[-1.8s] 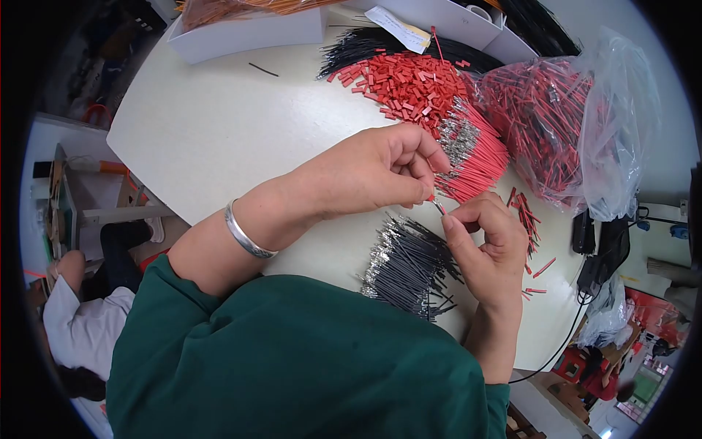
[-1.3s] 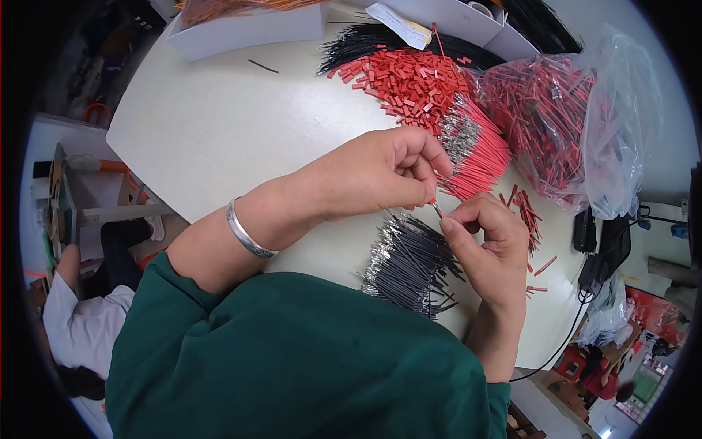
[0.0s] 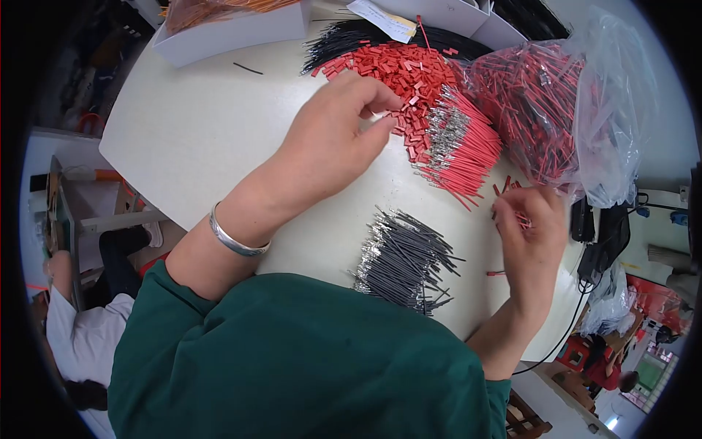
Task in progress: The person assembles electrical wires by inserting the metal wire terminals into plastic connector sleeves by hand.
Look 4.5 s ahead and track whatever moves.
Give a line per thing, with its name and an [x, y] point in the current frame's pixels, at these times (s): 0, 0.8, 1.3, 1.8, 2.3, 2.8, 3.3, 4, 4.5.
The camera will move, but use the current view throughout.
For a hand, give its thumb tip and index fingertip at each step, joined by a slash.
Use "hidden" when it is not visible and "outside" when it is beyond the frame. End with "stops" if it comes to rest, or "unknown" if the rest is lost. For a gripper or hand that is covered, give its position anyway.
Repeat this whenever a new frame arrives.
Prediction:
red plastic connector sleeve: hidden hidden hidden [376, 155] [381, 145] [432, 173] [431, 174] [428, 185] [428, 188]
red and black terminal wire pair: hidden [426, 216] [427, 206] [434, 193] [439, 203] [442, 192] [450, 186] [444, 189] [443, 192]
left hand: [387, 121]/[391, 106] [381, 144]/[401, 116] [377, 157]/[379, 140] [368, 162]/[366, 144] [371, 152]/[361, 143] [426, 171]/[429, 166] [428, 167]/[432, 170] [425, 181]/[429, 172] [427, 181]/[430, 181]
right hand: [505, 206]/[510, 200] [435, 226]/[443, 221] [434, 217]/[443, 214] [443, 208]/[448, 200] [448, 208]/[454, 201] [447, 201]/[456, 201] [449, 195]/[459, 199] [446, 197]/[458, 199] [443, 199]/[455, 202]

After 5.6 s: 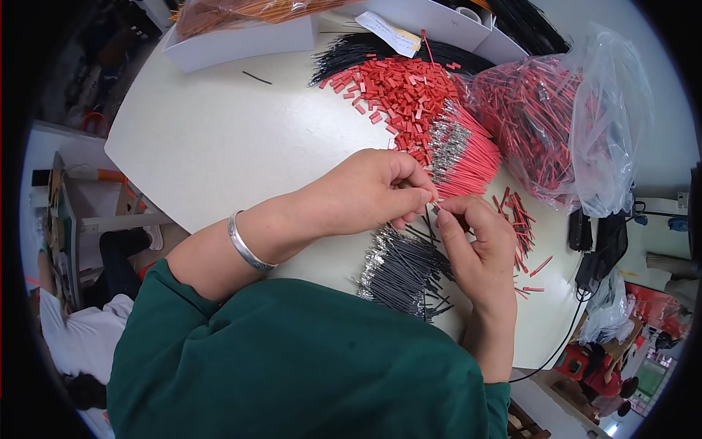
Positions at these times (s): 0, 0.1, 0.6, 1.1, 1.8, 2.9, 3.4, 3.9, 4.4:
red and black terminal wire pair: hidden hidden hidden [451, 205] [446, 205] [433, 210] [444, 203] [436, 203] [438, 201]
left hand: [429, 197]/[428, 199] [427, 196]/[427, 199] [431, 201]/[430, 204] [413, 216]/[422, 209] [414, 228]/[415, 217] [382, 163]/[367, 150] [394, 175]/[398, 163] [388, 172]/[387, 156] [391, 172]/[390, 164]
right hand: [443, 216]/[445, 211] [442, 215]/[443, 210] [447, 215]/[448, 208] [471, 218]/[477, 214] [458, 213]/[465, 209] [440, 221]/[448, 215] [452, 207]/[452, 206] [442, 211]/[444, 207] [445, 207]/[444, 203]

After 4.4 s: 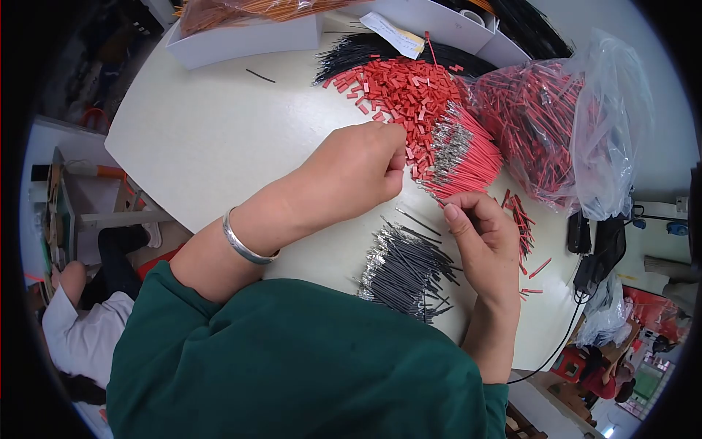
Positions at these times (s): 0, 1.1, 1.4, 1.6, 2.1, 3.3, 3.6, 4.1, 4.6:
left hand: [394, 172]/[394, 164] [433, 184]/[438, 184] [431, 188]/[436, 183] [433, 185]/[435, 182] [431, 182]/[431, 178] [436, 190]/[440, 173] [437, 197]/[442, 179] [435, 190]/[437, 176] [433, 175]/[429, 163]
right hand: [447, 208]/[446, 204] [454, 211]/[458, 212] [449, 213]/[455, 215] [449, 211]/[455, 215] [453, 212]/[458, 216] [451, 212]/[458, 217] [452, 216]/[456, 215] [449, 212]/[454, 216] [462, 203]/[463, 204]

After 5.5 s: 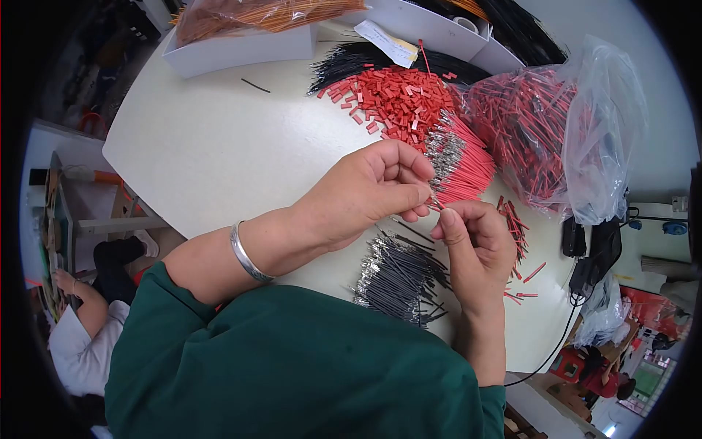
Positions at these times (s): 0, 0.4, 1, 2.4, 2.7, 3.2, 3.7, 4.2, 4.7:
red plastic connector sleeve: [429, 199] [428, 201] [431, 209] [429, 217] hidden hidden hidden hidden hidden
red and black terminal wire pair: [440, 207] [440, 210] [443, 230] [435, 221] [494, 246] hidden hidden hidden hidden
red and black terminal wire pair: hidden hidden hidden hidden [447, 213] [439, 210] [417, 225] [420, 227] [431, 213]
left hand: [427, 191]/[429, 175] [426, 192]/[428, 176] [432, 204]/[435, 187] [426, 212]/[426, 214] [424, 199]/[425, 196] [398, 189]/[415, 182] [389, 186]/[394, 171] [378, 186]/[374, 165] [396, 181]/[393, 172]
right hand: [445, 213]/[444, 212] [449, 217]/[449, 218] [447, 220]/[451, 223] [435, 224]/[436, 221] [467, 226]/[470, 219] [456, 222]/[462, 215] [429, 235]/[438, 232] [429, 238]/[438, 233] [438, 225]/[443, 223]

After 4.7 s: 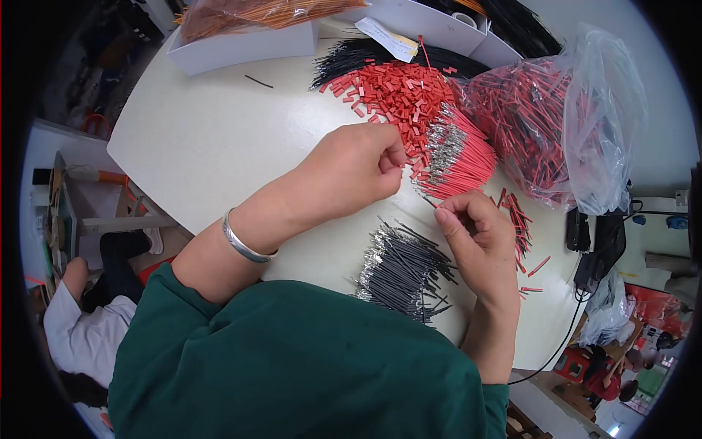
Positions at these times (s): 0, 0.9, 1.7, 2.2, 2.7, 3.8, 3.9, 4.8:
red plastic connector sleeve: hidden [425, 181] [424, 192] [424, 195] [428, 197] [434, 199] [441, 201] hidden
red and black terminal wire pair: [432, 204] [441, 197] [441, 207] [438, 205] [437, 208] [439, 205] [448, 207] hidden
left hand: [397, 172]/[394, 163] [421, 173]/[425, 168] [425, 181]/[423, 176] [426, 186]/[425, 180] [427, 192]/[426, 186] [429, 200]/[430, 199] [429, 199]/[432, 196] [383, 172]/[395, 162]

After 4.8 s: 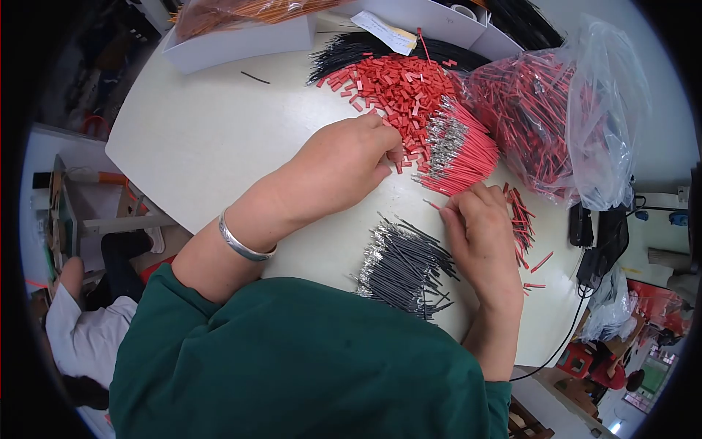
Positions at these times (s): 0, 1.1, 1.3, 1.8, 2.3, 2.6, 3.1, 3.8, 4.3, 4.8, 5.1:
red plastic connector sleeve: hidden hidden hidden [422, 175] [426, 179] [427, 183] [430, 190] [429, 190] [431, 194] stops
red and black terminal wire pair: [435, 206] [425, 212] [436, 202] [440, 195] [443, 195] [444, 195] [440, 199] stops
left hand: [382, 167]/[394, 157] [384, 179]/[379, 164] [387, 172]/[387, 161] [421, 161]/[421, 166] [422, 169]/[429, 168] [422, 173]/[429, 168] [430, 184]/[436, 174] [428, 183]/[433, 170] [431, 185]/[437, 174] [429, 190]/[430, 188] [430, 193]/[432, 194]
right hand: [450, 212]/[457, 207] [435, 224]/[442, 219] [441, 213]/[446, 207] [448, 208]/[456, 211] [451, 204]/[459, 208] [450, 205]/[458, 208] [443, 207]/[451, 210] [442, 206]/[450, 207] [440, 206]/[450, 205] [443, 209]/[443, 204] [438, 206]/[439, 203]

